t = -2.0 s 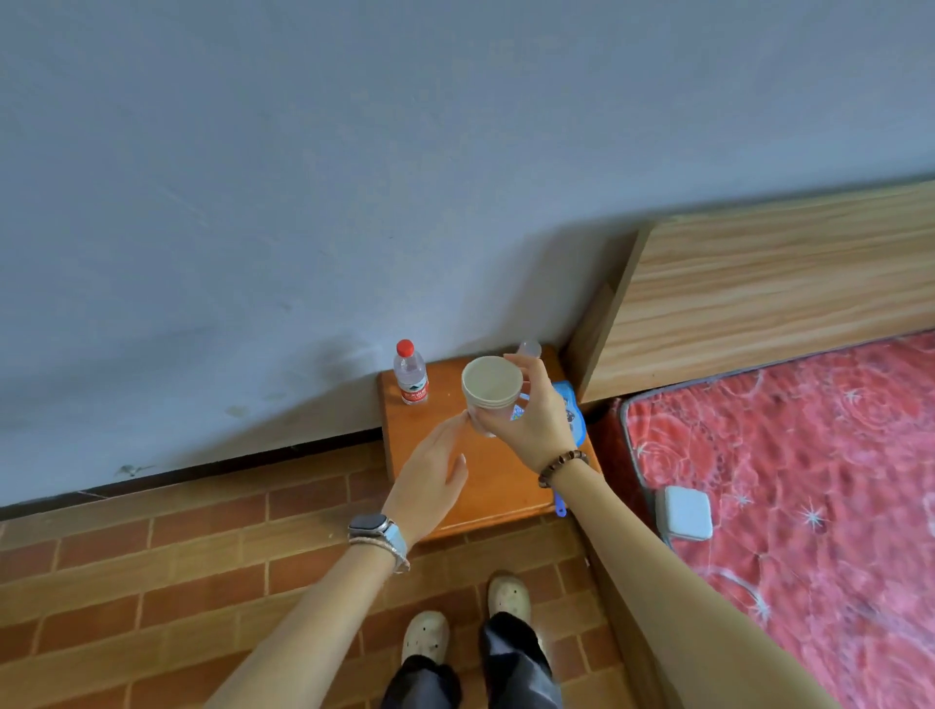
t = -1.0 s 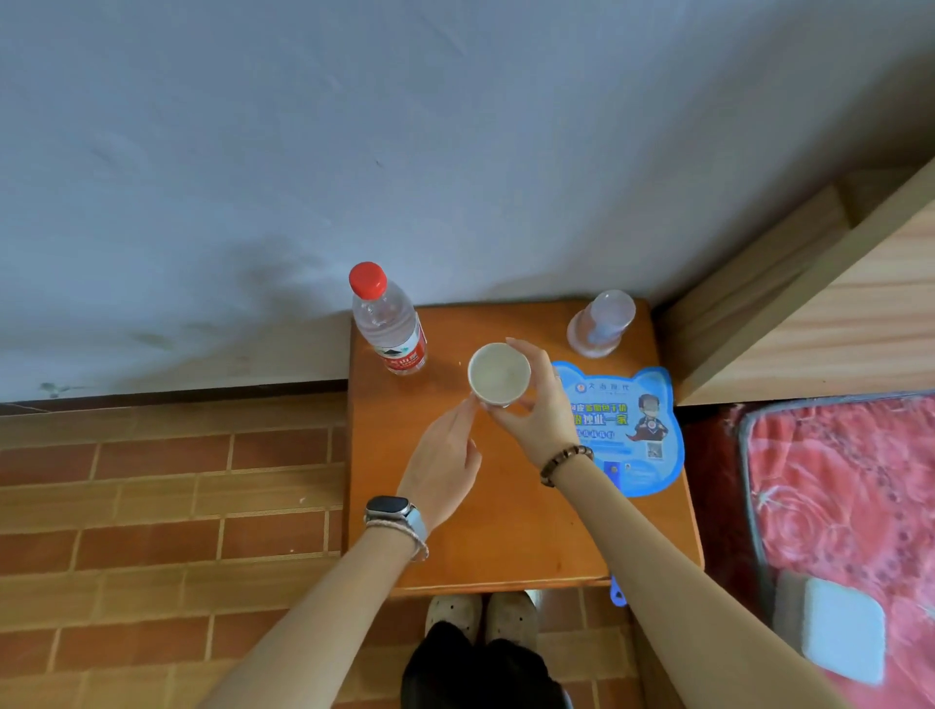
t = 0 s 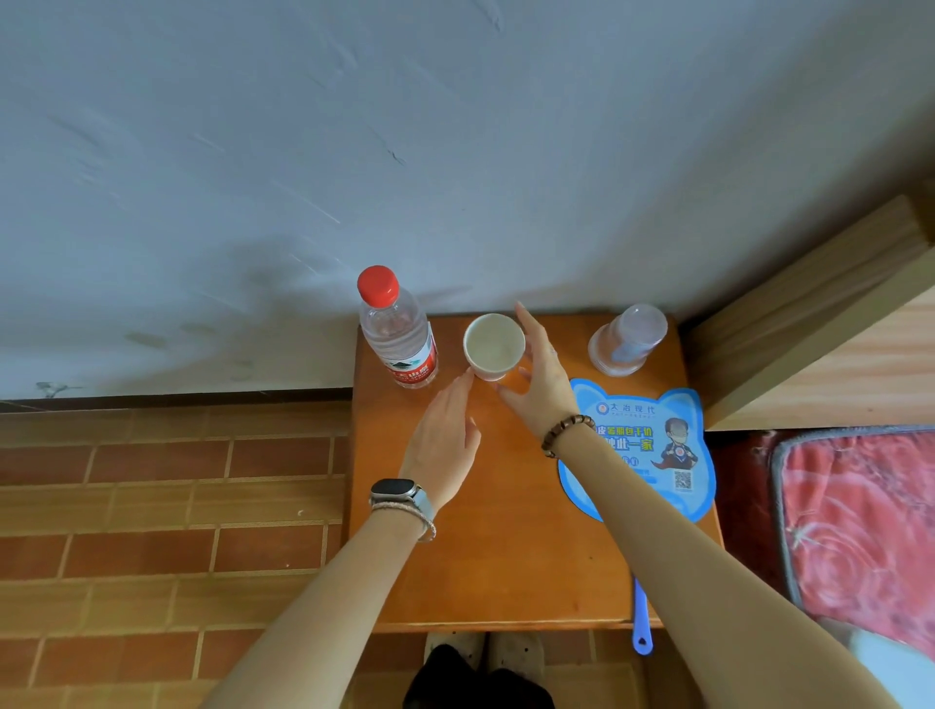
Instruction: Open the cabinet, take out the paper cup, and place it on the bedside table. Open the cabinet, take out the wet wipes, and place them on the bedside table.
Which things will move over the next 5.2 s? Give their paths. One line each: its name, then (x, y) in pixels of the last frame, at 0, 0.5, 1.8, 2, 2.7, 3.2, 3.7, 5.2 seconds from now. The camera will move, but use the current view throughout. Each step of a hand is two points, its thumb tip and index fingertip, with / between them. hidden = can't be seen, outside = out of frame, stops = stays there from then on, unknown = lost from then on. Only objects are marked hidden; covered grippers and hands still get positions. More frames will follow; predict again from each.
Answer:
left hand: (474, 415)/(471, 369) (427, 506)/(430, 463) unknown
right hand: (494, 382)/(520, 311) (576, 475)/(568, 445) unknown

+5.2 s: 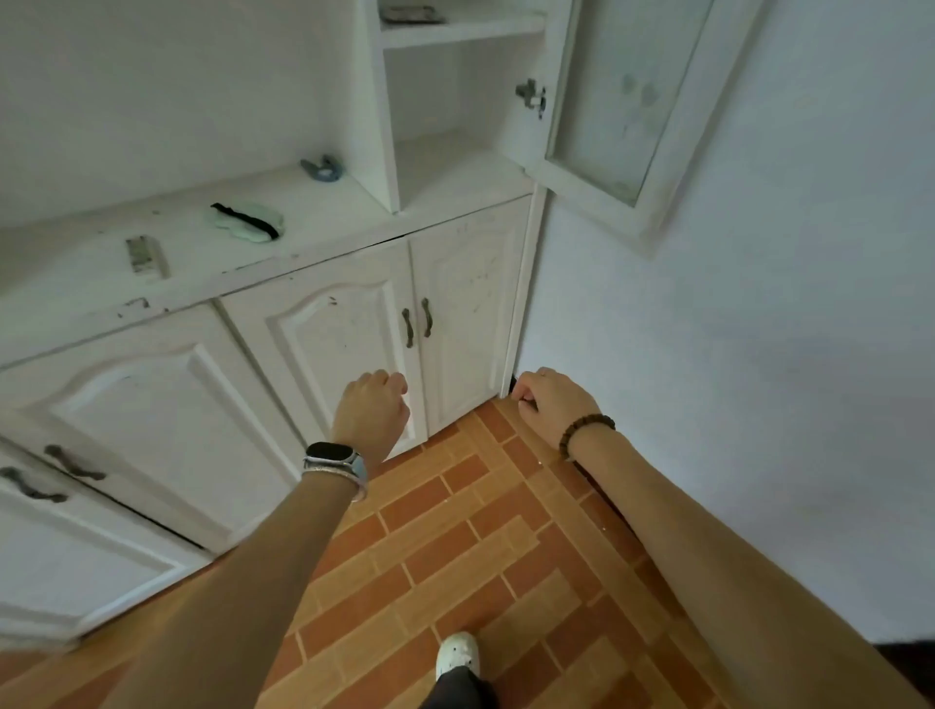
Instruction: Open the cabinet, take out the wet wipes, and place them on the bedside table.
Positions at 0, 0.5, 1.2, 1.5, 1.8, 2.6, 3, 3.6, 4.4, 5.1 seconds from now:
pink and blue wipes packet: (412, 15) (412, 15) (412, 15) (412, 15) (412, 15) (411, 15) (413, 18) outside (422, 142) (323, 439)
left hand: (395, 394)/(400, 388) (411, 301)/(414, 294) (438, 133)/(444, 121) (437, 52)/(442, 36) (438, 18)/(438, 8) (428, 38)/(423, 21) (432, 36)/(424, 18) (442, 46)/(432, 6) (431, 170)/(411, 143) (379, 488)/(330, 465)
right hand: (527, 398)/(517, 396) (506, 306)/(498, 305) (509, 114)/(500, 111) (489, 28)/(480, 23) outside outside outside outside (448, 121)/(439, 134) (334, 399)/(341, 406)

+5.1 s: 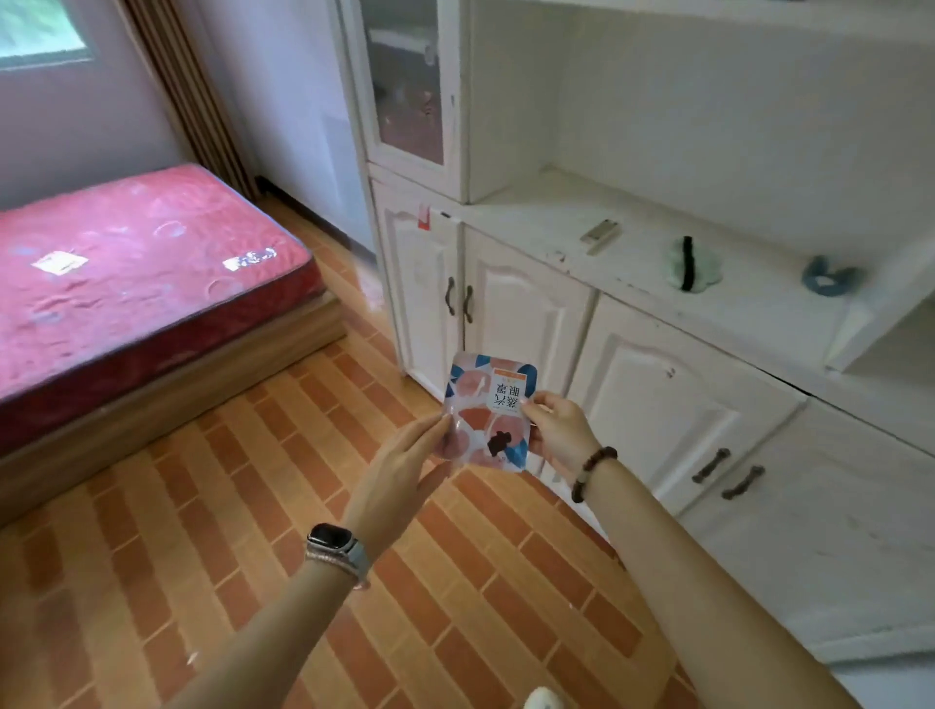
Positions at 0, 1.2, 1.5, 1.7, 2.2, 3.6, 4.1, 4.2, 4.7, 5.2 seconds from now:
pink and blue wipes packet: (488, 411) outside outside outside outside outside outside outside outside outside
left hand: (451, 466)/(454, 416) outside outside outside outside outside outside outside outside outside
right hand: (521, 402)/(516, 409) outside outside outside outside outside outside outside outside outside

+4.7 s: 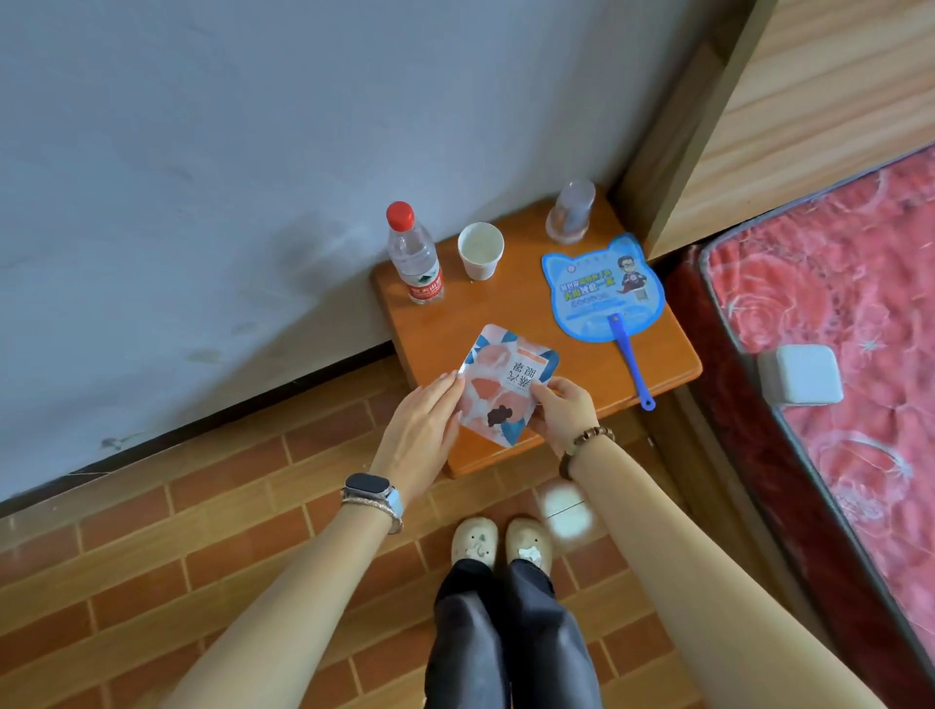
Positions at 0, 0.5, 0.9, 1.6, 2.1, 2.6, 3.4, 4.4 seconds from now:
pink and blue wipes packet: (505, 384) (480, 381) (474, 375) (474, 382) (460, 379) (461, 359) (464, 345) (464, 345)
left hand: (458, 414)/(460, 378) (447, 400)/(441, 374) (460, 422)/(457, 391) (461, 400)/(447, 369) (456, 402)/(442, 369) (459, 397)/(441, 363) (453, 388)/(441, 354) (460, 450)/(446, 430)
right hand: (530, 386)/(527, 394) (497, 392)/(493, 394) (516, 380)/(515, 366) (502, 422)/(494, 384) (500, 424)/(484, 383) (495, 408)/(486, 370) (513, 371)/(499, 348) (717, 435)/(690, 408)

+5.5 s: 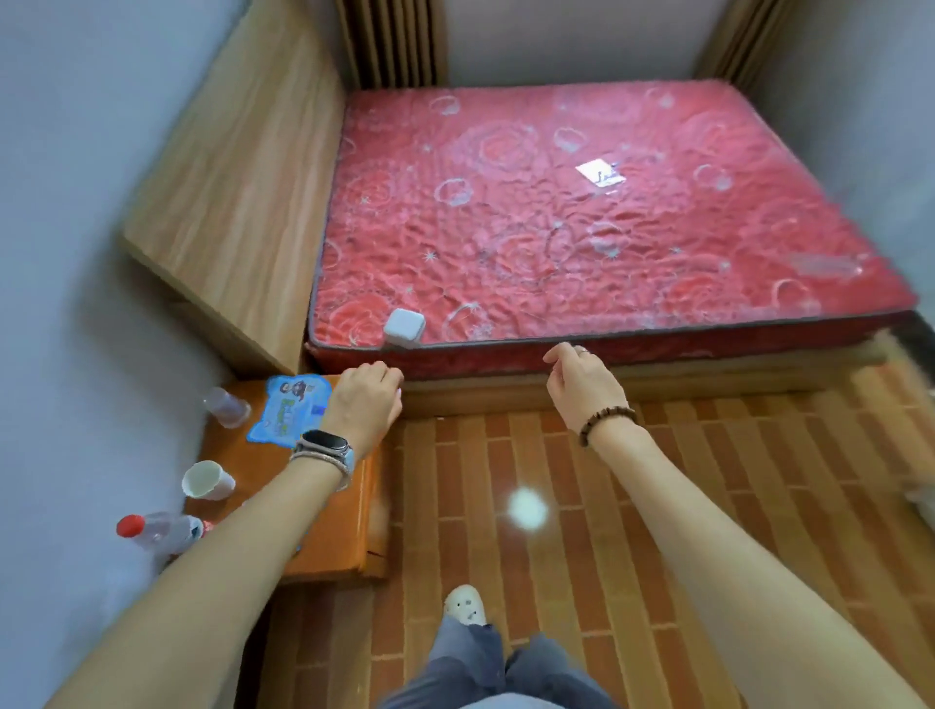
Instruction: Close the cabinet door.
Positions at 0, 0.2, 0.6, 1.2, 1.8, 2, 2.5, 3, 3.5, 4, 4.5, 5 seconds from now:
left hand: (390, 399)/(388, 390) (500, 387)/(502, 379) (727, 506)/(730, 500) outside outside outside unknown
right hand: (558, 369)/(550, 358) (695, 420)/(690, 404) outside outside unknown

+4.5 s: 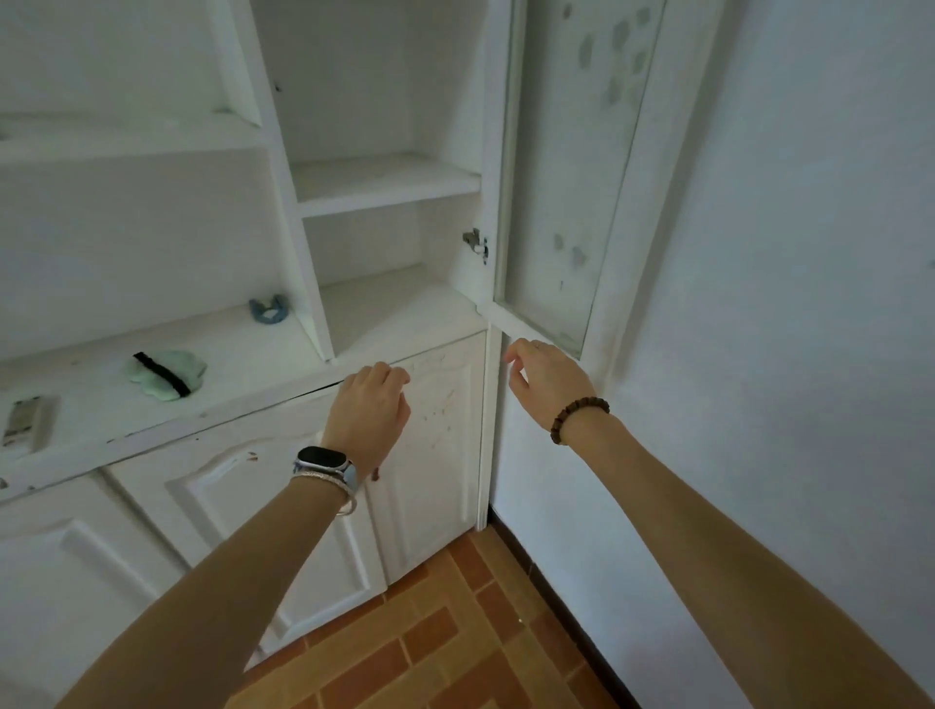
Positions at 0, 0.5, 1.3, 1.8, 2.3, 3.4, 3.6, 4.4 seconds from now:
white glass-panel cabinet door: (584, 175) (584, 175) (584, 175) outside outside outside outside outside
left hand: (396, 396)/(403, 383) (449, 264)/(460, 251) (677, 142)/(698, 120) (670, 149)/(683, 131) (608, 135)/(618, 134) (280, 153)/(294, 102) (276, 167)/(280, 105) (285, 168)/(275, 100)
right hand: (520, 363)/(511, 356) (562, 175)/(551, 171) outside outside outside outside outside outside

